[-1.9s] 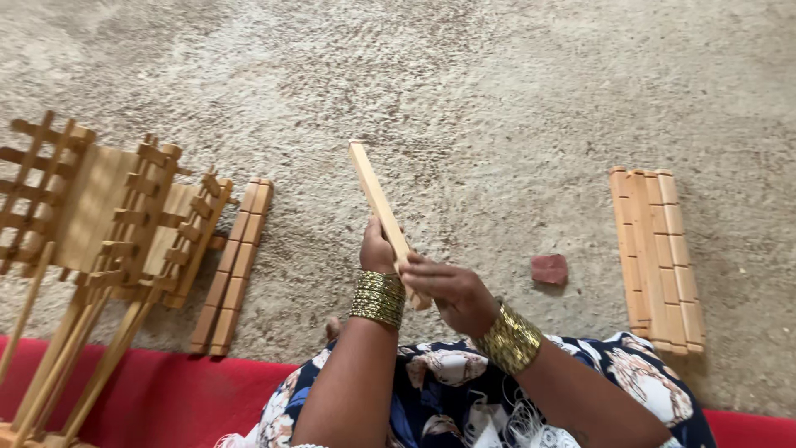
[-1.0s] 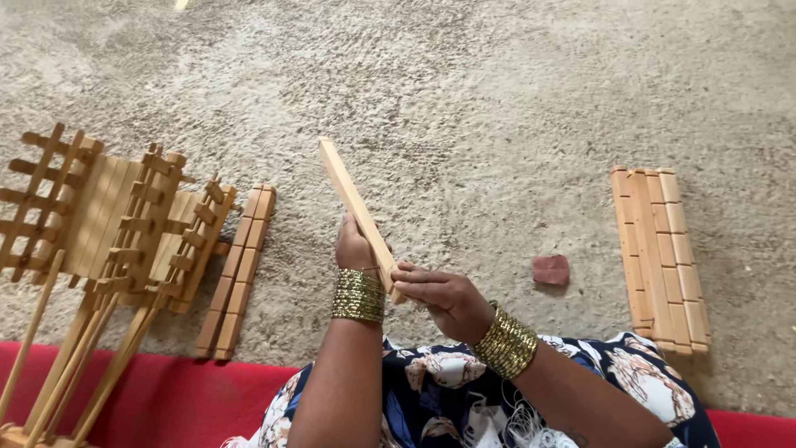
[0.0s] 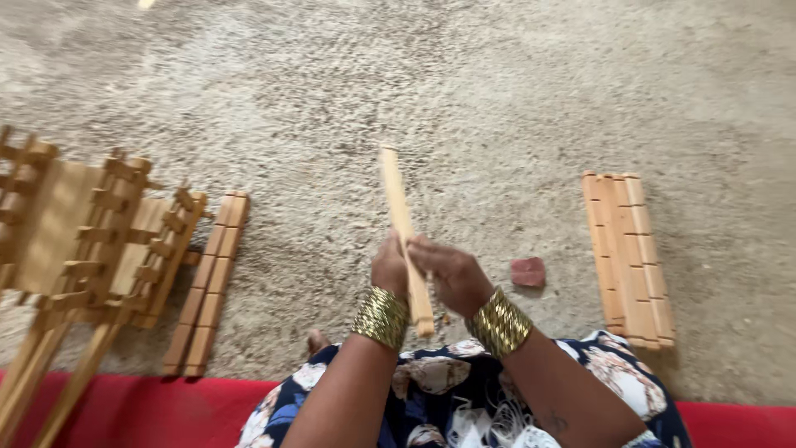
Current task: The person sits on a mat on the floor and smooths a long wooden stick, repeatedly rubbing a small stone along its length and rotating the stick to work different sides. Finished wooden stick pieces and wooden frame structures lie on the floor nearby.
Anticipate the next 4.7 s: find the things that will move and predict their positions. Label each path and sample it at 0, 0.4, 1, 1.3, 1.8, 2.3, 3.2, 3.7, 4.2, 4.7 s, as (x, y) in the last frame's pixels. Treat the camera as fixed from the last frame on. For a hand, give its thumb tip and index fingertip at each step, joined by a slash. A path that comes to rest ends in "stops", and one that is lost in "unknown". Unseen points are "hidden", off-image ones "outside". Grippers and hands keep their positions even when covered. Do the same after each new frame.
long pale wooden stick with a nail: (407, 239) (387, 231) (434, 250) (396, 233) (400, 239) (438, 256) (414, 233) (420, 236) (400, 227) (396, 236)
small pale-backed sanding piece: (409, 245) (400, 260) (432, 227) (404, 254) (404, 254) (447, 221) (441, 238) (438, 251) (450, 225) (448, 232)
left hand: (390, 240)/(413, 249) (373, 229)/(394, 241) (437, 246)/(437, 244) (381, 218)/(405, 225) (385, 226)/(405, 233) (434, 244)/(449, 252) (412, 244)/(431, 237) (422, 226)/(425, 233) (390, 217)/(397, 214) (369, 221)/(382, 219)
right hand: (427, 256)/(408, 253) (416, 275)/(398, 271) (443, 244)/(429, 234) (422, 274)/(404, 264) (417, 278)/(401, 268) (458, 235)/(441, 225) (442, 244)/(436, 220) (437, 254)/(428, 231) (457, 230)/(460, 221) (456, 237)/(444, 224)

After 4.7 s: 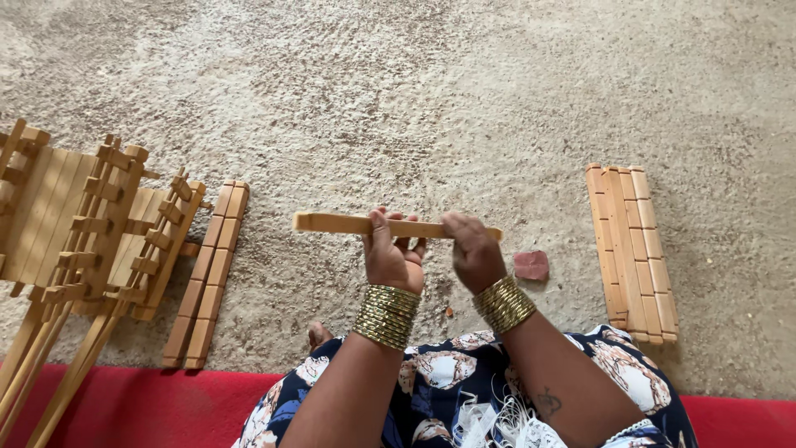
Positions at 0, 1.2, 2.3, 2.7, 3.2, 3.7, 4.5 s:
long pale wooden stick with a nail: (398, 228) (396, 251) (379, 250) (381, 246) (382, 246) (381, 243) (368, 247)
small pale-backed sanding piece: (450, 224) (418, 230) (432, 234) (455, 233) (426, 228) (410, 239) (415, 241)
left hand: (370, 213)/(384, 211) (372, 229)/(386, 239) (378, 234)/(371, 232) (375, 230)/(371, 235) (373, 226)/(373, 236) (367, 226)/(360, 222) (316, 224)/(345, 238)
right hand: (457, 230)/(445, 216) (434, 249)/(415, 228) (447, 246)/(428, 224) (461, 243)/(447, 219) (443, 247)/(422, 218) (425, 243)/(413, 236) (425, 249)/(409, 234)

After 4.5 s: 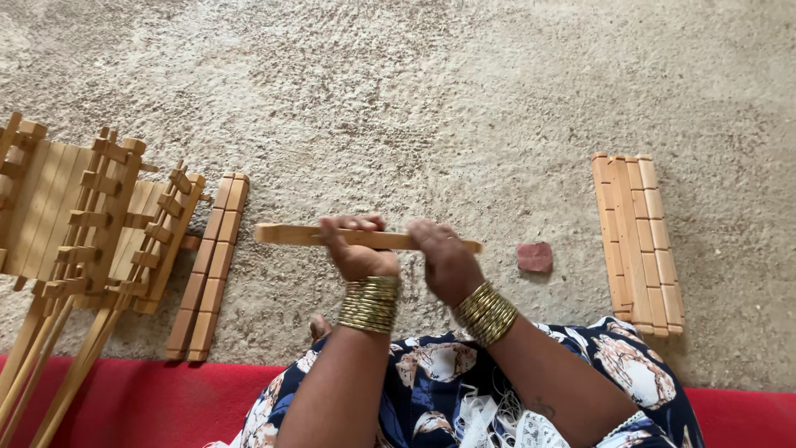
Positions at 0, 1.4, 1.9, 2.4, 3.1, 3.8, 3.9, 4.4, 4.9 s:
long pale wooden stick with a nail: (369, 239) (377, 229) (382, 234) (373, 230) (372, 233) (384, 230) (363, 228) (371, 233) (337, 206)
small pale-backed sanding piece: (417, 233) (450, 207) (399, 231) (404, 225) (393, 231) (419, 225) (443, 224) (414, 236) (432, 233)
left hand: (317, 216)/(346, 230) (315, 222)/(348, 223) (362, 214)/(364, 219) (359, 205)/(359, 211) (359, 220)/(348, 218) (369, 218)/(360, 211) (348, 216)/(339, 209) (328, 213)/(337, 209) (357, 204)/(366, 201)
right hand: (427, 241)/(412, 226) (456, 215)/(444, 197) (414, 244)/(401, 228) (424, 234)/(412, 222) (415, 242)/(398, 226) (430, 233)/(417, 220) (448, 228)/(436, 216) (418, 244)/(408, 228) (443, 245)/(432, 230)

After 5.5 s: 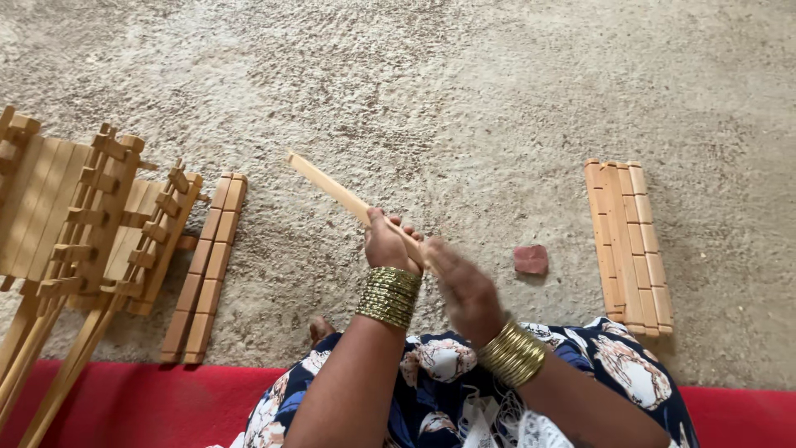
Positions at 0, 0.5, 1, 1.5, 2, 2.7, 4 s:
long pale wooden stick with a nail: (362, 209) (368, 213) (342, 221) (329, 219) (338, 209) (366, 205) (405, 222)
small pale-backed sanding piece: (428, 253) (436, 248) (409, 266) (398, 280) (396, 279) (420, 256) (412, 241)
left hand: (367, 213)/(383, 214) (363, 214)/(385, 217) (333, 215)/(355, 217) (317, 214)/(342, 216) (330, 214)/(351, 216) (355, 216)/(377, 216) (402, 231)/(411, 245)
right hand: (441, 268)/(430, 249) (448, 258)/(435, 246) (427, 278)/(413, 267) (417, 291)/(404, 280) (411, 300)/(398, 285) (433, 273)/(421, 258) (415, 255)/(408, 241)

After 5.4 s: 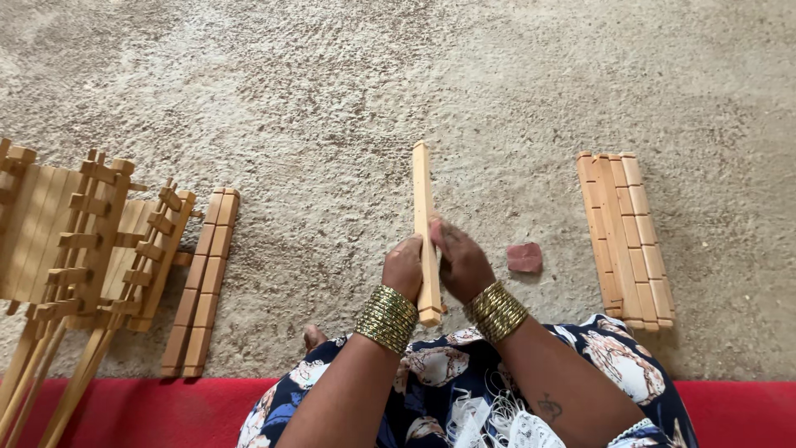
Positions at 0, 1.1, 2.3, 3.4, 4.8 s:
long pale wooden stick with a nail: (425, 233) (374, 229) (410, 250) (449, 269) (453, 270)
small pale-backed sanding piece: (435, 230) (386, 269) (416, 222) (463, 207) (460, 209)
left hand: (421, 239)/(426, 247) (366, 220)/(389, 221) (405, 230)/(425, 237) (444, 250)/(459, 268) (468, 286)/(467, 260)
right hand: (431, 243)/(430, 221) (402, 310)/(384, 278) (418, 253)/(408, 233) (468, 208)/(458, 203) (458, 209)/(451, 207)

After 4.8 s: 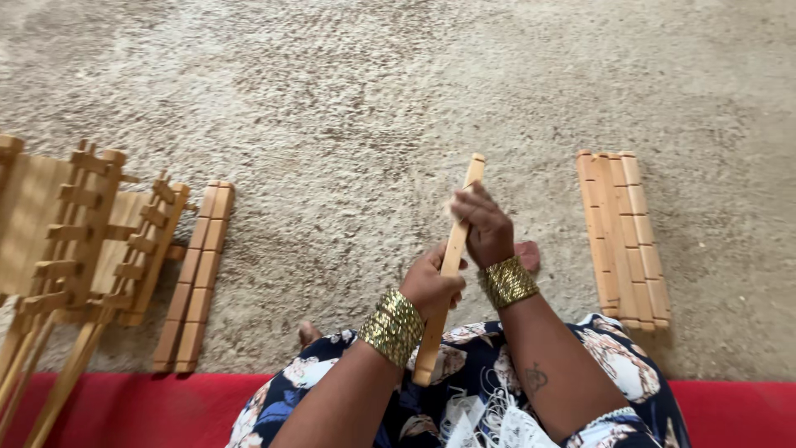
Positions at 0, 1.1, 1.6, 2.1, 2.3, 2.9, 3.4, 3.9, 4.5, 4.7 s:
long pale wooden stick with a nail: (450, 268) (457, 283) (423, 247) (456, 266) (436, 246) (404, 229) (378, 231) (381, 224) (399, 225) (434, 243)
small pale-backed sanding piece: (458, 207) (475, 190) (409, 227) (461, 205) (426, 222) (422, 286) (393, 276) (405, 268) (417, 252) (438, 226)
left hand: (465, 284)/(464, 257) (474, 283)/(469, 263) (406, 218)/(434, 229) (452, 251)/(449, 237) (428, 231)/(439, 224) (388, 214)/(409, 207) (358, 220)/(387, 225) (377, 221)/(382, 208) (392, 221)/(404, 218) (433, 237)/(443, 237)
right hand: (456, 206)/(449, 204) (481, 193)/(468, 188) (417, 225)/(409, 225) (468, 196)/(454, 204) (437, 229)/(427, 226) (442, 304)/(420, 301) (413, 297)/(391, 290) (428, 280)/(405, 269) (435, 276)/(417, 255) (446, 248)/(436, 226)

